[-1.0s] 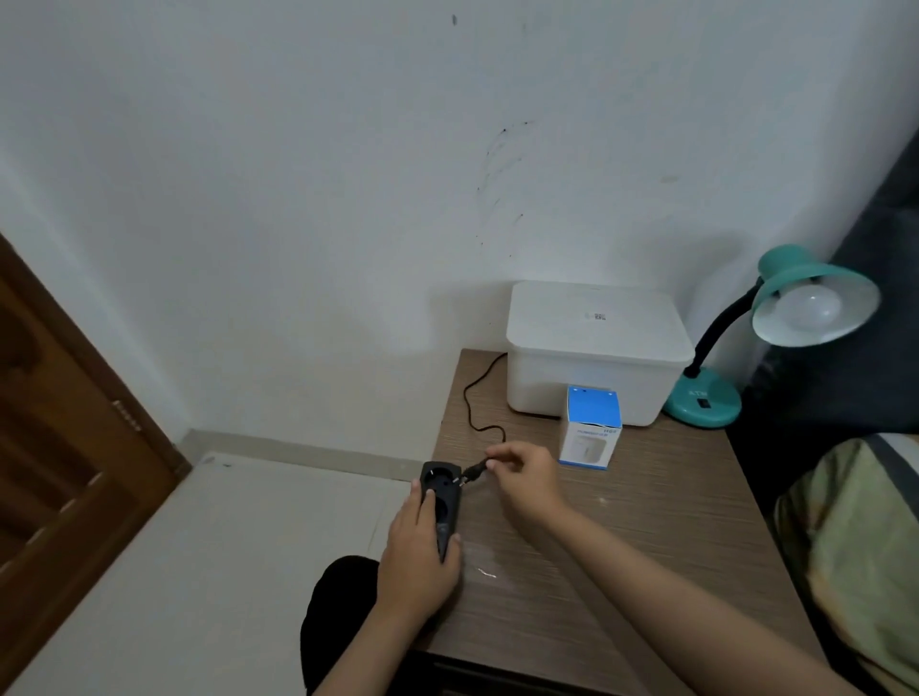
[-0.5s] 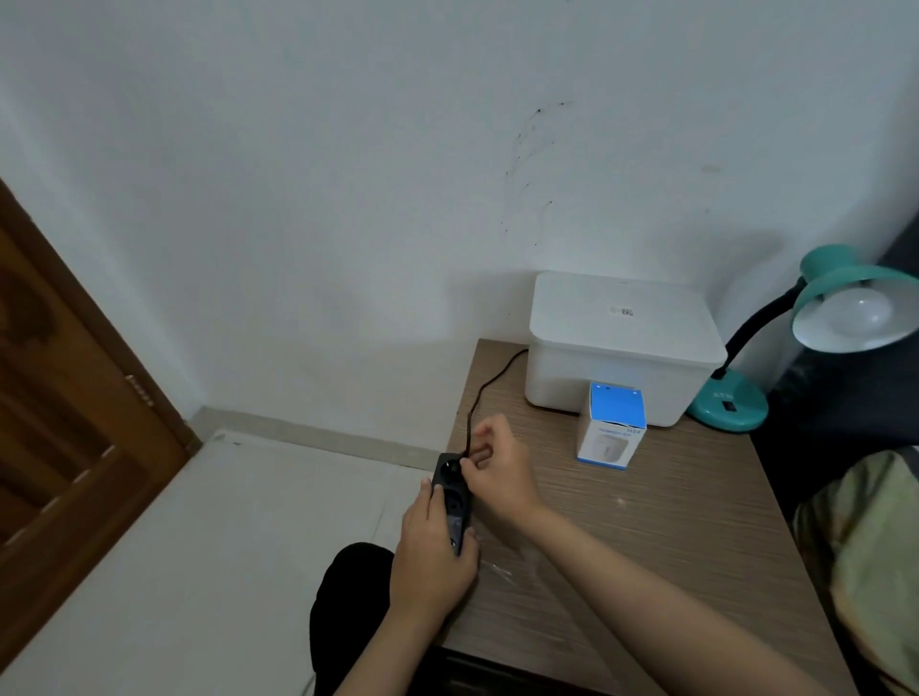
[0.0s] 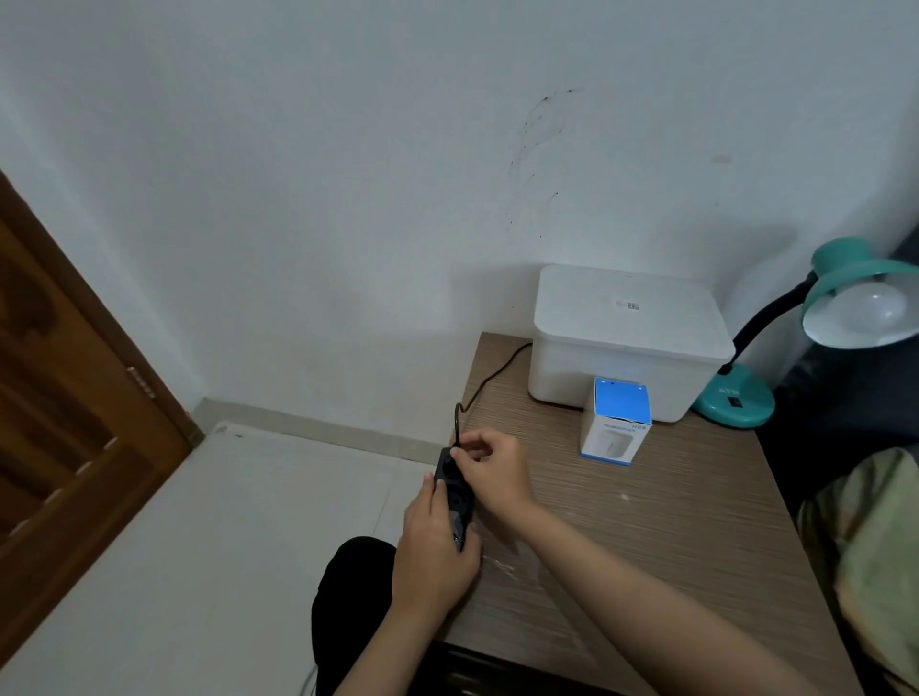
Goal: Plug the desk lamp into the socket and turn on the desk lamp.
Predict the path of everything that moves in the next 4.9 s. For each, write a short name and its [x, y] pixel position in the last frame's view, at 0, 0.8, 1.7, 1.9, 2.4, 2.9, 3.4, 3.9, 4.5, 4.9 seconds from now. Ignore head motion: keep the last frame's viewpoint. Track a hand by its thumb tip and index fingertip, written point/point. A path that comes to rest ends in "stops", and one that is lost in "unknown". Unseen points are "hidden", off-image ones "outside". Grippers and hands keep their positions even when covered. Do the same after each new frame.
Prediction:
left hand: [474, 524]/[439, 474] [474, 522]/[441, 472] [473, 523]/[440, 474] [471, 524]/[439, 475] [560, 548]/[535, 500] [719, 513]/[699, 469] [720, 503]/[701, 450] stops
right hand: [453, 449]/[454, 443] [457, 459]/[457, 452] [455, 464]/[458, 457] [455, 464]/[458, 456] [587, 502]/[581, 492] [731, 453]/[740, 434] [729, 416]/[739, 398] stops

